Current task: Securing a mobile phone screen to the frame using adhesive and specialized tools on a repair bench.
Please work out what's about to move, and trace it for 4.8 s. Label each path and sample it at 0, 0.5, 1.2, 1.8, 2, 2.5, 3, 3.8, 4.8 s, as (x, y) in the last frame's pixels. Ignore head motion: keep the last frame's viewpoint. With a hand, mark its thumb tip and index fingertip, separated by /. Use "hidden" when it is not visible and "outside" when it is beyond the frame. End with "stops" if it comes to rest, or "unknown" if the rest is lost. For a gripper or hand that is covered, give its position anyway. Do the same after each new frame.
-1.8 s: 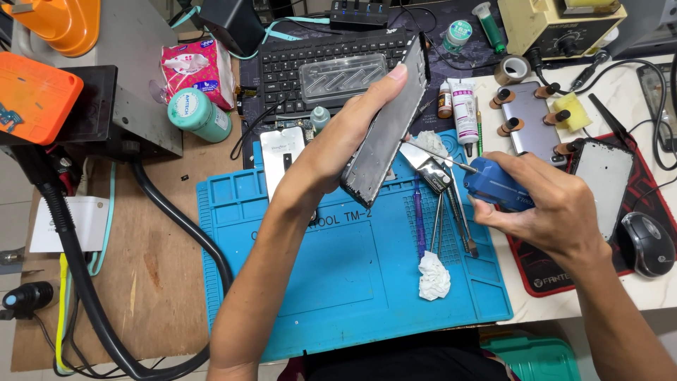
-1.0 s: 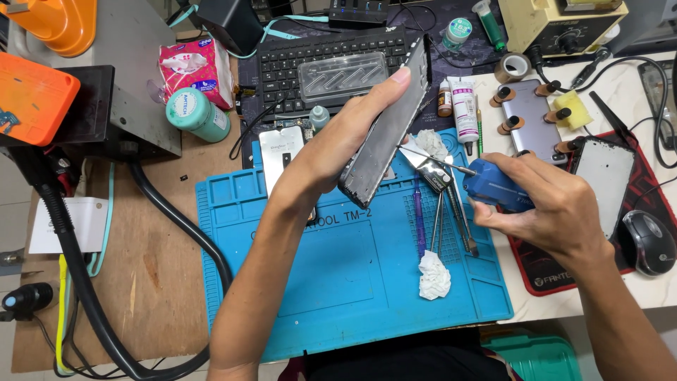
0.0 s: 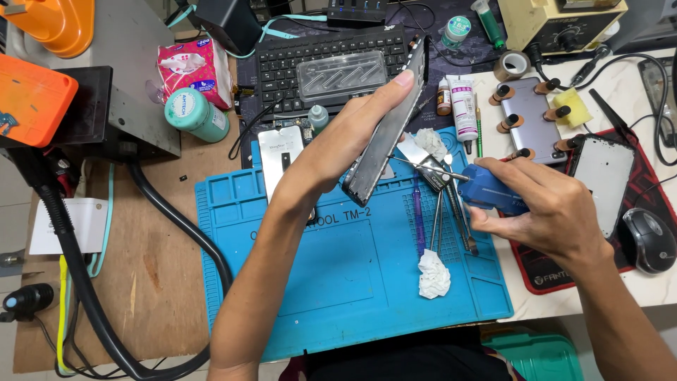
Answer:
black phone frame with plain silver plate: (388, 125) (386, 123) (386, 124) (397, 122) (395, 118) (390, 107) (442, 136) (502, 205) (577, 214)
blue electric glue remover tool: (493, 192) (497, 188) (494, 191) (500, 198) (500, 197) (493, 196) (498, 199) (511, 249) (594, 271)
left hand: (411, 76)/(410, 132) (407, 71)/(399, 128) (409, 74)/(399, 131) (407, 74)/(436, 80) (395, 63)/(431, 88) (382, 54)/(428, 86) (456, 116)/(468, 122) (513, 176)/(551, 202) (590, 181)/(632, 220)
right hand: (470, 205)/(479, 164) (473, 201)/(484, 162) (469, 206)/(479, 165) (478, 210)/(485, 169) (476, 214)/(486, 169) (470, 217)/(479, 171) (495, 181)/(490, 158) (545, 232)/(555, 191) (631, 240)/(659, 219)

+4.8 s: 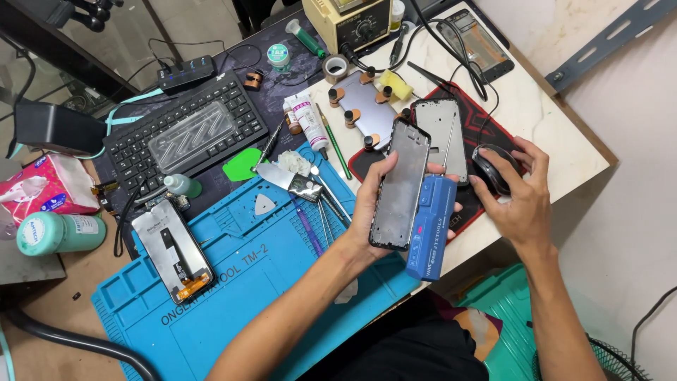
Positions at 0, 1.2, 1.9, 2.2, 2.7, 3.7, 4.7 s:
black phone frame with plain silver plate: (400, 185) (294, 192) (242, 217) (260, 226) stops
blue electric glue remover tool: (432, 228) (333, 216) (299, 179) (293, 183) (298, 193) (311, 195) (322, 194)
left hand: (395, 155)/(442, 171) (272, 169)/(319, 154) (206, 196)/(224, 202) (243, 208)/(238, 194) (222, 227)/(218, 217) (224, 233)/(219, 225) (214, 247)/(203, 255)
right hand: (477, 178)/(484, 153) (328, 208)/(322, 170) (280, 188)/(268, 160) (280, 205)/(272, 163) (289, 218)/(273, 176) (308, 223)/(289, 182) (324, 220)/(308, 178)

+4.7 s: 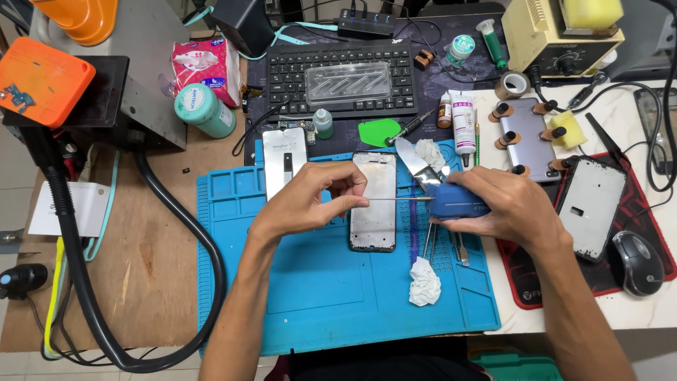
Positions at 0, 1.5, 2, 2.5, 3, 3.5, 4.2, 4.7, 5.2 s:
blue electric glue remover tool: (458, 201) (445, 193) (443, 218) (516, 228) (537, 239) (538, 240) (533, 236) (528, 232) (528, 231)
left hand: (369, 201)/(355, 202) (390, 176)/(395, 184) (473, 197)/(469, 204) (556, 214)/(543, 213) (580, 225)/(568, 226) (580, 227)/(566, 228) (572, 222)/(562, 223) (568, 216)/(559, 217) (565, 216)/(559, 215)
right hand: (443, 225)/(453, 180) (437, 191)/(434, 161) (474, 262)/(478, 205) (631, 267)/(664, 245) (617, 261)/(641, 245) (617, 261)/(638, 244) (617, 260)/(637, 244) (618, 261)/(637, 243) (618, 262)/(644, 242)

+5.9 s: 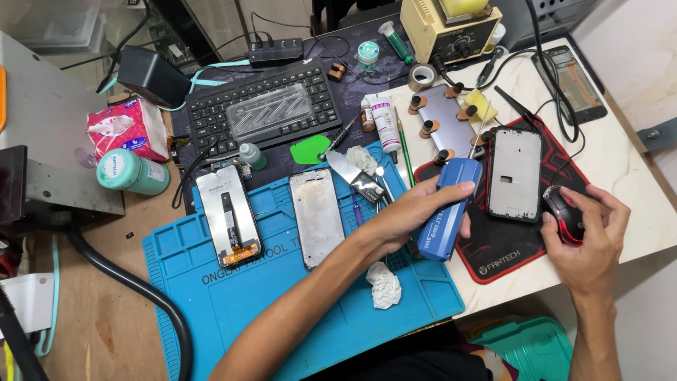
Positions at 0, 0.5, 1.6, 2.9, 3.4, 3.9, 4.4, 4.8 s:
blue electric glue remover tool: (450, 208) (449, 208) (449, 209) (455, 210) (444, 210) (411, 200) (362, 178) (349, 189)
left hand: (470, 186)/(476, 186) (468, 185)/(475, 187) (469, 187)/(475, 188) (476, 187)/(480, 188) (464, 188)/(468, 188) (412, 173)/(417, 166) (314, 175)/(300, 173) (301, 184)/(283, 173)
right hand: (550, 215)/(567, 191) (547, 214)/(559, 193) (548, 213)/(561, 192) (555, 213)/(565, 192) (562, 207)/(587, 186) (430, 205)/(441, 155) (337, 184)/(338, 166) (322, 196)/(334, 182)

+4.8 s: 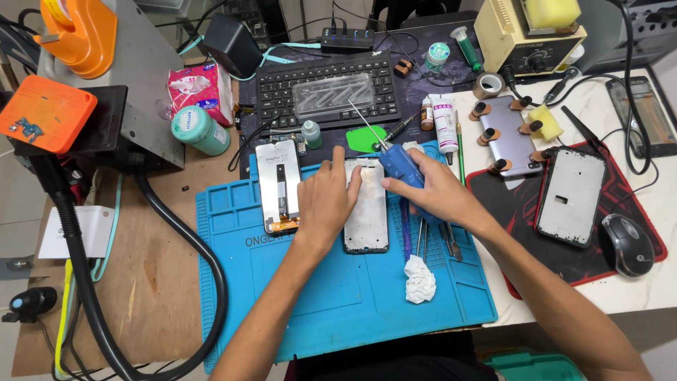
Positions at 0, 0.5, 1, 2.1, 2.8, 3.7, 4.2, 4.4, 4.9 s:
black phone frame with plain silver plate: (366, 205) (369, 201) (350, 183) (347, 139) (345, 157) (339, 155) stops
blue electric glue remover tool: (407, 180) (405, 180) (430, 174) (440, 169) (438, 178) (438, 177) (437, 180) (437, 179) (441, 174)
left hand: (358, 168)/(341, 156) (369, 180)/(350, 144) (351, 160)/(349, 138) (325, 110)/(369, 113) (326, 127)/(358, 128) (319, 128)/(344, 119) (313, 127)/(340, 117) stops
right hand: (381, 182)/(392, 171) (385, 191)/(388, 174) (411, 166)/(403, 163) (422, 184)/(427, 146) (421, 197)/(421, 155) (422, 194)/(423, 156) (421, 196)/(422, 158) (422, 194)/(424, 157) (423, 193)/(427, 154)

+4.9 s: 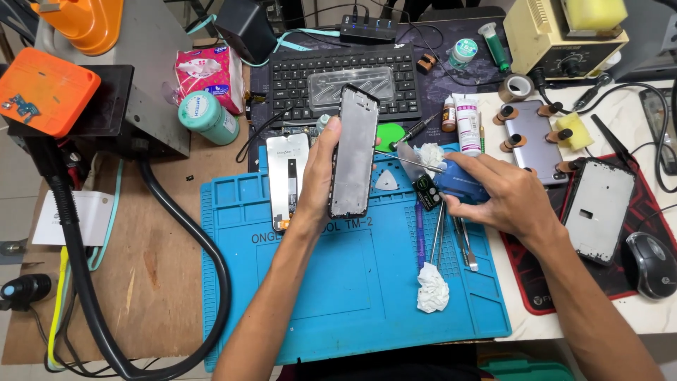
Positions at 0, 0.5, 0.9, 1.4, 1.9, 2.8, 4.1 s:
black phone frame with plain silver plate: (353, 152) (356, 155) (356, 154) (361, 158) (364, 163) stops
blue electric glue remover tool: (461, 182) (462, 181) (462, 179) (470, 170) (471, 170) (471, 175) (470, 177)
left hand: (334, 124)/(365, 116) (349, 125)/(377, 121) (346, 124)/(372, 120) (359, 132)/(381, 122) (365, 135)/(385, 121) (361, 133)/(384, 123) (366, 137)/(382, 120)
right hand: (440, 200)/(447, 159) (445, 199)/(450, 156) (447, 198)/(452, 154) (449, 186)/(462, 142) (451, 184)/(465, 142) (450, 191)/(460, 149) (450, 192)/(459, 151)

